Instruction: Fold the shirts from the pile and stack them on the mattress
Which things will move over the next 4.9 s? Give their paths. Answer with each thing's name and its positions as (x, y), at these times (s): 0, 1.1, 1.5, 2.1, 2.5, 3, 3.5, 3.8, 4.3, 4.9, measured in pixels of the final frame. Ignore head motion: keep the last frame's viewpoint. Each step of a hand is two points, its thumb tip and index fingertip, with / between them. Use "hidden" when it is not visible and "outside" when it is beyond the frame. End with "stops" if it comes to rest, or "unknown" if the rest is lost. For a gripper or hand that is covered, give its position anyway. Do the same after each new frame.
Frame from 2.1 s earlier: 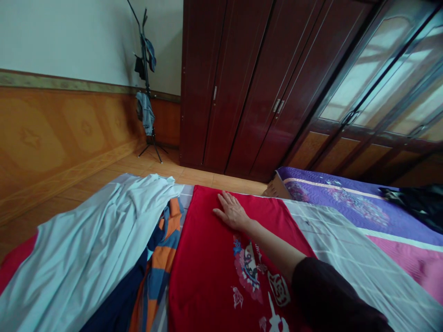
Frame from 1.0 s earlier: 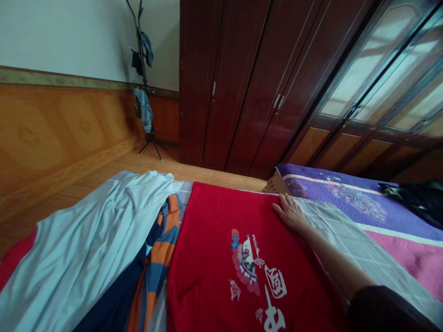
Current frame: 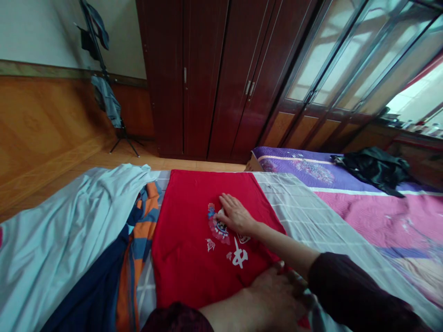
red printed T-shirt: (213, 240) (213, 240) (228, 255) (215, 204) (213, 207) (215, 200) (231, 230) (229, 247) stops
left hand: outside/(320, 303) outside outside (200, 165)/(197, 169) (193, 169)/(190, 173) (161, 225)/(176, 219) (144, 290)/(170, 270) (235, 266)/(241, 252) (210, 229)/(202, 206) (209, 231)/(206, 208)
right hand: (216, 216)/(220, 198) outside (323, 331)/(302, 325) (242, 170)/(246, 174) (236, 171)/(239, 175) (273, 219)/(264, 218) (334, 261)/(319, 250) (274, 256)/(258, 239) (247, 223)/(248, 204) (229, 212)/(230, 196)

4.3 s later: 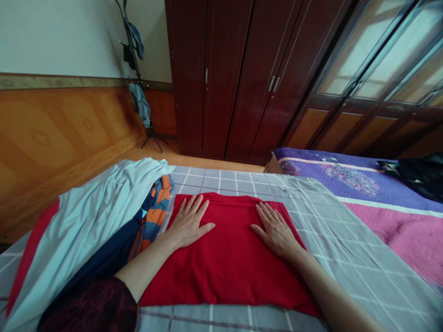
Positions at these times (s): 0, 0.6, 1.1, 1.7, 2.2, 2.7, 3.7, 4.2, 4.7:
left hand: (213, 224)/(208, 201) (212, 226)/(212, 204) (212, 231)/(212, 210) (152, 292)/(167, 292) (224, 269)/(233, 244) (227, 291)/(234, 247) (227, 292)/(233, 247) (219, 267)/(219, 231) (204, 233)/(199, 209)
right hand: (253, 225)/(257, 206) (235, 210)/(238, 195) (298, 309)/(268, 269) (331, 303)/(314, 300) (229, 279)/(225, 245) (277, 277)/(285, 245) (259, 211)/(258, 204) (224, 236)/(226, 214) (232, 230)/(238, 210)

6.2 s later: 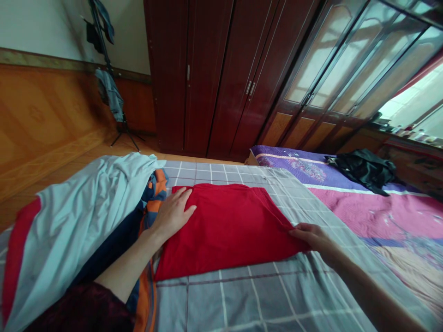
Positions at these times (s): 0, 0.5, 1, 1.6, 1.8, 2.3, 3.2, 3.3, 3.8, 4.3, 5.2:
red printed T-shirt: (225, 229) (209, 227) (198, 219) (198, 226) (198, 226) (203, 220) (200, 225) stops
left hand: (192, 204)/(191, 189) (176, 186)/(175, 187) (184, 200)/(183, 193) (177, 210)/(182, 188) (173, 212)/(181, 192) (204, 256)/(198, 250) (231, 250)/(233, 252) (236, 263)/(241, 256) (238, 279)/(250, 257) (238, 270)/(247, 258) (228, 232)/(229, 223)
right hand: (287, 231)/(290, 237) (244, 202)/(239, 199) (178, 264)/(170, 246) (223, 255)/(218, 265) (228, 259)/(218, 262) (241, 256)/(231, 255) (229, 216)/(221, 211) (223, 212)/(215, 208) (202, 212)/(198, 192) (187, 205)/(188, 185) (218, 221)/(215, 202)

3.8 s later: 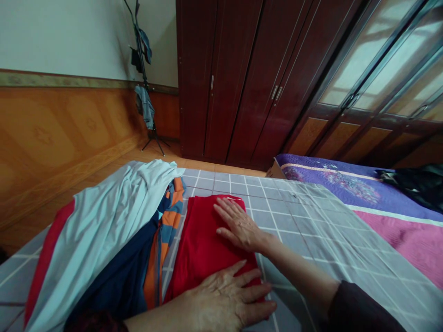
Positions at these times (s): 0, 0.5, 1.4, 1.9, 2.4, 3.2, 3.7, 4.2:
left hand: outside/(276, 309) (260, 325)/(273, 308) (248, 268)/(249, 255) (247, 243)/(236, 214) (216, 212)/(207, 196) (202, 270)/(197, 235) (216, 278)/(207, 238) (230, 244)/(224, 219)
right hand: (217, 232)/(214, 208) (202, 221)/(204, 198) (235, 245)/(232, 221) (223, 280)/(228, 231) (224, 279)/(228, 232) (222, 278)/(227, 233) (221, 309)/(222, 246) (222, 309)/(223, 246)

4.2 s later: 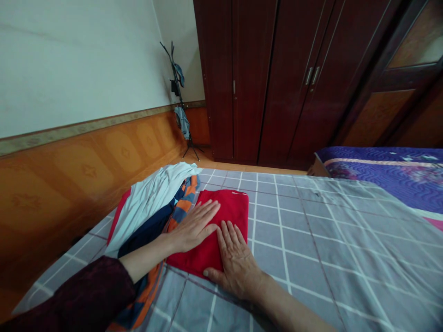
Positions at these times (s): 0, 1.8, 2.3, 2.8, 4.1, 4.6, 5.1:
red printed T-shirt: (213, 235) (210, 229) (363, 218) (394, 262) (388, 252) stops
left hand: (217, 226)/(219, 207) (218, 209)/(214, 200) (337, 178)/(321, 160) (366, 272)/(340, 235) (349, 218)/(323, 197) (197, 196)/(199, 183) (174, 204)/(172, 189)
right hand: (204, 272)/(216, 229) (241, 236)/(236, 227) (426, 205)/(406, 195) outside (400, 282)/(372, 258) unknown

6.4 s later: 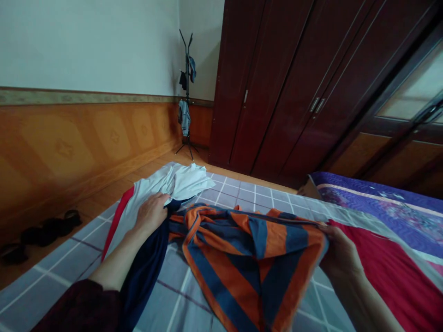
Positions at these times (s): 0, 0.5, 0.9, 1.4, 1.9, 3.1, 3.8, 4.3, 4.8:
orange and blue striped shirt: (253, 254) (274, 253) (290, 253) (399, 288) (428, 325) (436, 319) hidden hidden (393, 259)
left hand: (163, 206)/(171, 202) (169, 208)/(173, 204) (182, 207)/(182, 196) (250, 235)/(255, 230) outside (259, 221)/(254, 228) (274, 248)/(285, 226) (311, 150)/(310, 151) outside

